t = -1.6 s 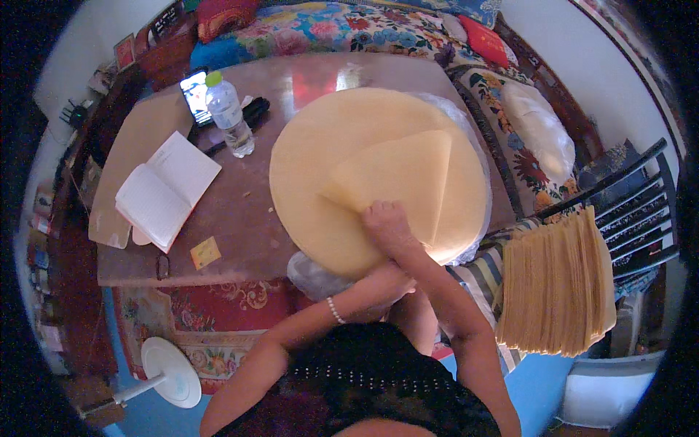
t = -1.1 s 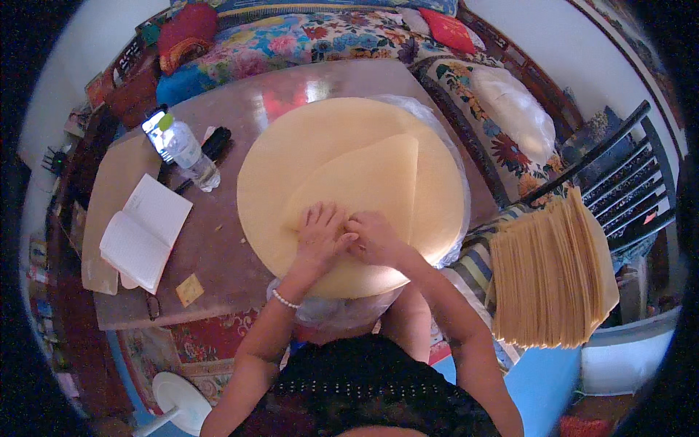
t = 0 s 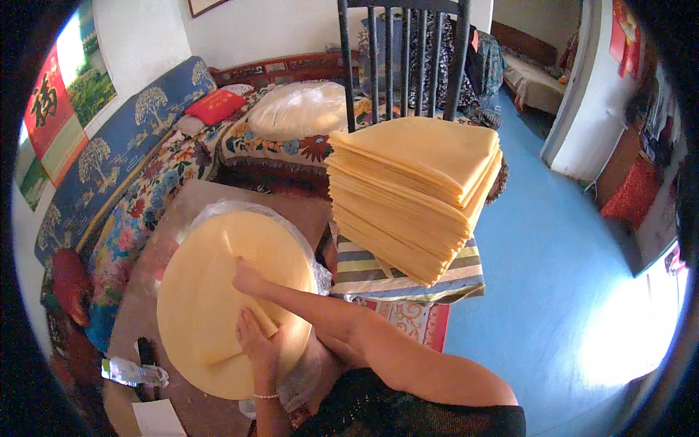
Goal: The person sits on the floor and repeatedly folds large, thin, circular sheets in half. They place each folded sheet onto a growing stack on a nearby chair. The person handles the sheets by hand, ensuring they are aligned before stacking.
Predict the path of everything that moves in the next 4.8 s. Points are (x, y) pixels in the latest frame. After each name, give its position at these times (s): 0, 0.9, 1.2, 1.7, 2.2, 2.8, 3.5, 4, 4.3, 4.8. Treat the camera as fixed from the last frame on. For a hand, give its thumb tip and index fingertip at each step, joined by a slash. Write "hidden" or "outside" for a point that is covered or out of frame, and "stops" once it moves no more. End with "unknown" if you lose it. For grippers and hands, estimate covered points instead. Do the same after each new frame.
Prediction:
thin round yellow sheet: (224, 300) (436, 138) (434, 144) (433, 146) (425, 149) (415, 142) stops
left hand: (278, 327)/(248, 310) (368, 134)/(384, 125) (370, 155)/(390, 144) (366, 161)/(388, 149) (340, 155)/(357, 142) (370, 131)/(369, 113) (392, 160)/(375, 153) (278, 381)/(258, 365) (276, 384)/(258, 373) (274, 385)/(258, 371)
right hand: (238, 278)/(237, 263) (477, 126)/(476, 126) (478, 145)/(479, 135) (481, 142)/(489, 129) (483, 155)/(467, 136) (480, 129)/(472, 111) (448, 179)/(435, 157) (336, 343)/(322, 336) (309, 340)/(298, 330) (300, 357)/(295, 347)

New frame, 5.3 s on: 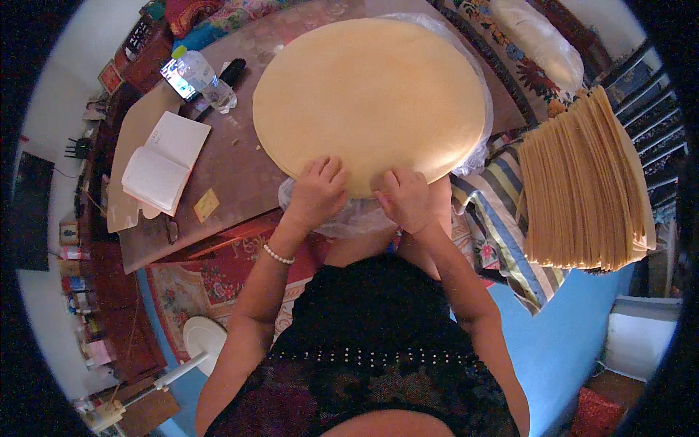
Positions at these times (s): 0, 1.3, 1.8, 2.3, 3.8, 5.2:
thin round yellow sheet: (368, 105) (365, 91) (368, 50) outside (379, 88) (375, 77)
left hand: (342, 191)/(344, 170) (304, 146)/(302, 145) (264, 81)/(263, 81) outside (262, 137)/(260, 131) (363, 128)/(360, 110)
right hand: (382, 194)/(387, 180) (453, 93)/(452, 91) (442, 23)/(443, 21) outside (496, 140)/(494, 133) (457, 102)/(452, 112)

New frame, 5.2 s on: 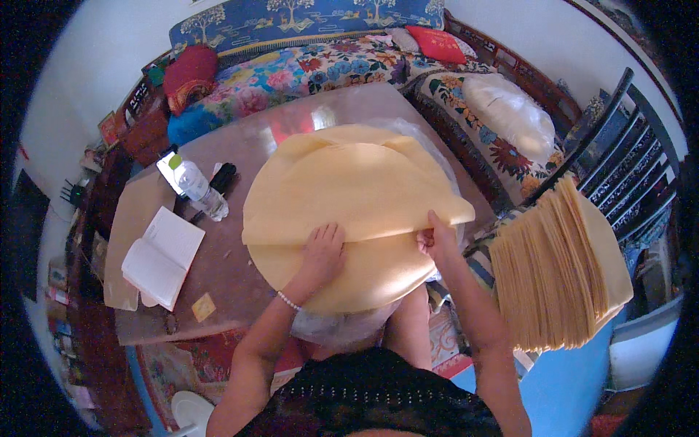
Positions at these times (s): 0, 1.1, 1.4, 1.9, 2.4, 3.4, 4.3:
thin round yellow sheet: (355, 197) (357, 239) (333, 238) (330, 244) (329, 240) (328, 239) (449, 199)
left hand: (344, 246)/(341, 230) (393, 299)/(380, 272) (387, 312)/(383, 285) (385, 314)/(386, 303) (335, 300)/(331, 287) (362, 279)/(338, 248) (397, 188)/(418, 162)
right hand: (431, 211)/(427, 221) (454, 238)/(451, 242) (316, 271)/(312, 250) (308, 281)/(300, 263) (308, 288)/(303, 270) (356, 205)/(369, 182) (569, 177)/(576, 145)

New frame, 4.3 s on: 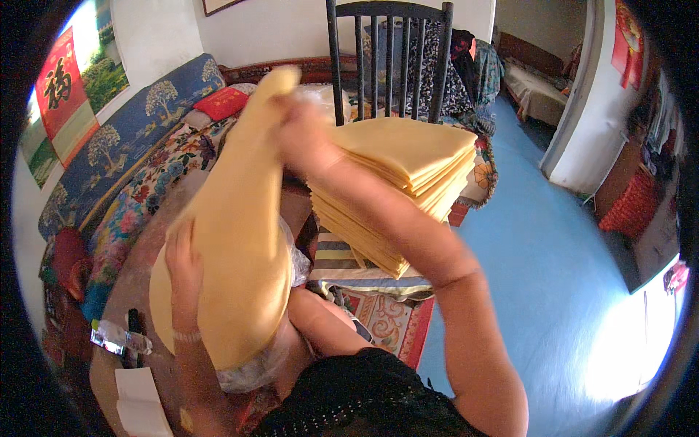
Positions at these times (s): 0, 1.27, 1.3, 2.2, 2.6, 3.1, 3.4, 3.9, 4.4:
thin round yellow sheet: (238, 224) (402, 146) (391, 137) stops
thin round yellow sheet: (164, 295) (164, 295) (164, 295) (164, 295) (164, 295) (164, 295) (164, 295) (164, 295) (191, 306)
left hand: (192, 246)/(190, 222) (390, 145)/(390, 127) (397, 152)/(397, 135) (246, 353)/(232, 336) (248, 362)/(233, 348) (246, 360)/(234, 349) (248, 360)/(236, 349) (249, 360)/(236, 350) (243, 359)/(233, 350)
right hand: (276, 134)/(270, 109) (446, 122)/(447, 111) (446, 132)/(446, 122) (304, 323)/(294, 316) (280, 329)/(273, 321) (280, 326)/(272, 319) (280, 327)/(272, 319) (279, 328)/(272, 321) (275, 332)/(268, 323)

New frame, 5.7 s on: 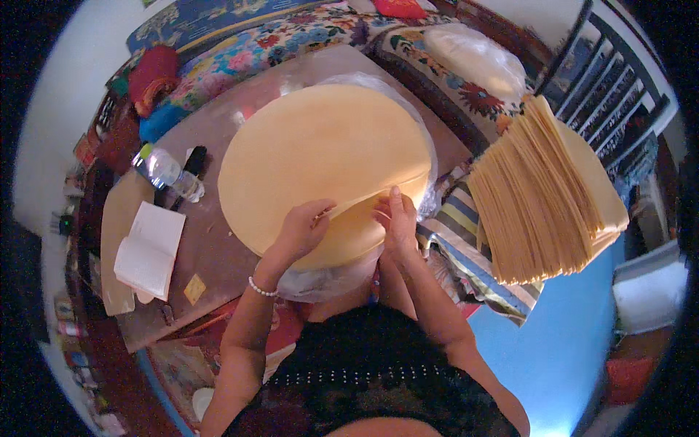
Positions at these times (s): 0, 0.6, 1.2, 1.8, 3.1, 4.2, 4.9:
left hand: (326, 216)/(332, 204) (381, 189)/(379, 182) (400, 191)/(396, 178) (410, 164)/(403, 167) (415, 163)/(411, 167) (390, 154)/(384, 160) (344, 263)/(334, 239)
right hand: (394, 188)/(387, 193) (396, 174)/(389, 178) (411, 177)/(403, 177) (417, 167)/(403, 171) (419, 163)/(406, 169) (365, 243)/(365, 233) (386, 229)/(411, 211)

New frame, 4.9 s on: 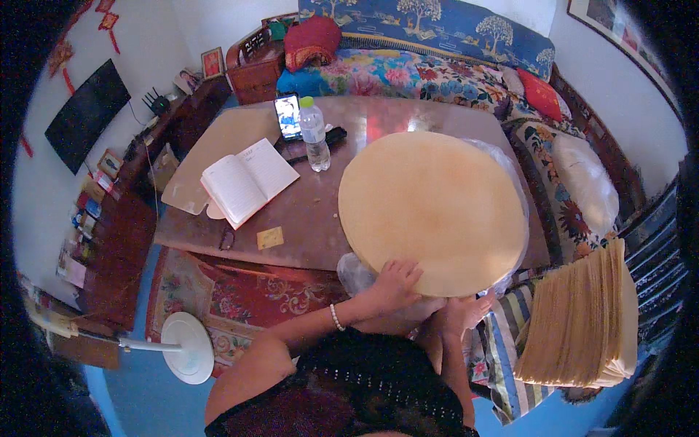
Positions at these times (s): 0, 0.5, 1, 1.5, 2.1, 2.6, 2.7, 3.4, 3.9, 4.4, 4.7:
thin round yellow sheet: (431, 213) (429, 206) (431, 212) (436, 206) (443, 165) (479, 101) (492, 88) (438, 231) (441, 220) (422, 221) (422, 219)
left hand: (414, 295)/(420, 271) (423, 322)/(433, 309) (436, 317)/(445, 301) (423, 310)/(426, 281) (382, 214)/(377, 194) (387, 105)/(379, 97) (389, 92)/(388, 87) (347, 245)/(354, 238) (336, 241)/(336, 238) (325, 226)/(321, 232) (328, 226)/(324, 229)
right hand: (460, 287)/(487, 283) (455, 261)/(459, 258) (444, 283)/(447, 280) (458, 247)/(462, 248) (489, 149)/(490, 149) (541, 78)/(541, 76) (556, 70)/(555, 67) (469, 326)/(468, 318) (505, 272)/(504, 266) (439, 179)/(436, 177) (435, 189)/(437, 171)

